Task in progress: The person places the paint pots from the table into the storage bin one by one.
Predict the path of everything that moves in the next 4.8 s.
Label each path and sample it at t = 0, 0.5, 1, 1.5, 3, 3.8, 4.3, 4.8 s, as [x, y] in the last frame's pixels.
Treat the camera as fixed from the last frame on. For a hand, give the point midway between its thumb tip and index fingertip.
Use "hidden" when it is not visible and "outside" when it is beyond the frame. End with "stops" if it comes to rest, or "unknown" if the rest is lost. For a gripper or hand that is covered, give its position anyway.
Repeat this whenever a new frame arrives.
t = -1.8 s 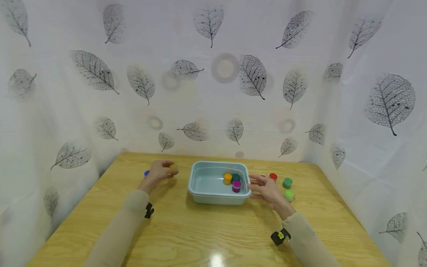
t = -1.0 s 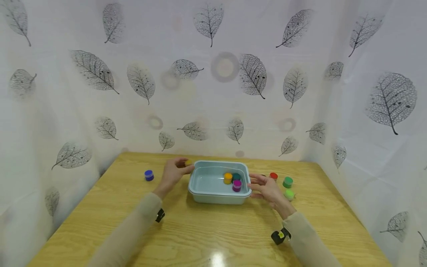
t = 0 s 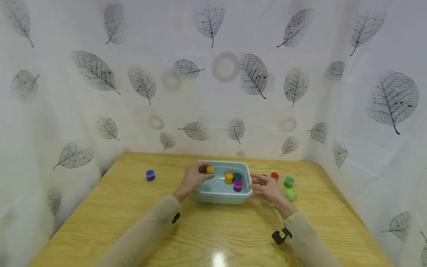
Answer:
mustard yellow paint pot: [210, 171] [218, 176] [222, 182] [224, 187] [229, 185] stops
left hand: [212, 173] [219, 177] [223, 183] [224, 187] [221, 173] [201, 167] [189, 171] [173, 171]

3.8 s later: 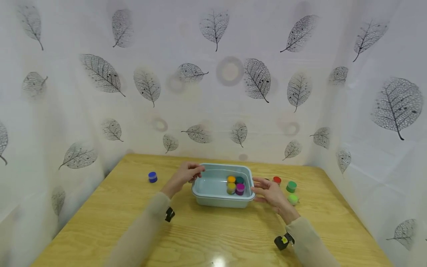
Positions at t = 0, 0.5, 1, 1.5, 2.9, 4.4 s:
blue paint pot: [153, 177] [153, 177] [153, 177] [153, 177] [158, 175] [204, 167]
left hand: [204, 170] [192, 173] [176, 173] [157, 168] [159, 173] [205, 165]

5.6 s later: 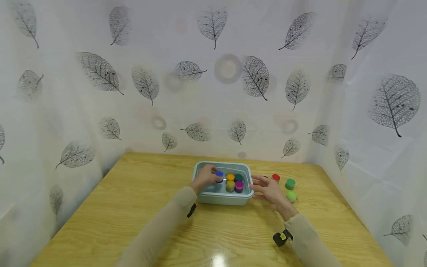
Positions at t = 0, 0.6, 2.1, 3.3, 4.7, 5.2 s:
dark green paint pot: hidden hidden hidden [274, 196] [265, 196] [262, 179]
left hand: [221, 177] [221, 180] [217, 173] [193, 174] [194, 177] [195, 177]
right hand: [251, 180] [251, 180] [250, 181] [273, 181] [263, 195] [258, 178]

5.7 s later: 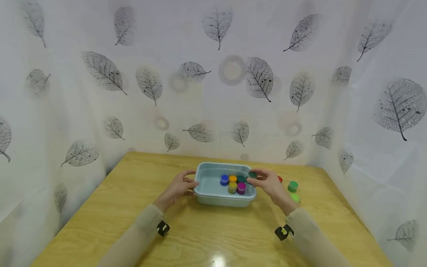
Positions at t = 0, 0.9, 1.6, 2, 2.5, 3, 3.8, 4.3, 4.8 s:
dark green paint pot: [252, 177] [229, 178] [225, 184] [225, 186] stops
right hand: [248, 176] [225, 178] [220, 183] [222, 186] [223, 185] [227, 180] [255, 174] [274, 181] [289, 189]

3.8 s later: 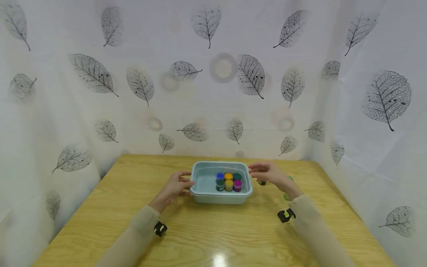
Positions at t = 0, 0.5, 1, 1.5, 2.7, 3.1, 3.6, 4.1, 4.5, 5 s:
lime green paint pot: [287, 197] [287, 197] [287, 197] [288, 194] [272, 189] [261, 184] [249, 178] [234, 177] [221, 177] [216, 179]
right hand: [250, 171] [269, 177] [283, 184] [286, 195] [271, 191] [259, 185] [246, 180] [231, 179] [219, 178] [213, 178]

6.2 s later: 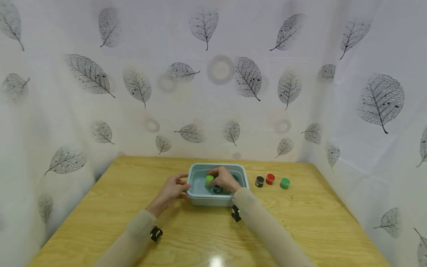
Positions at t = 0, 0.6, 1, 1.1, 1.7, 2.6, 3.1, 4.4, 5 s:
right hand: [207, 181] [208, 180] [209, 179] [210, 179] [223, 176] [244, 171] [256, 171] [255, 183] [253, 181]

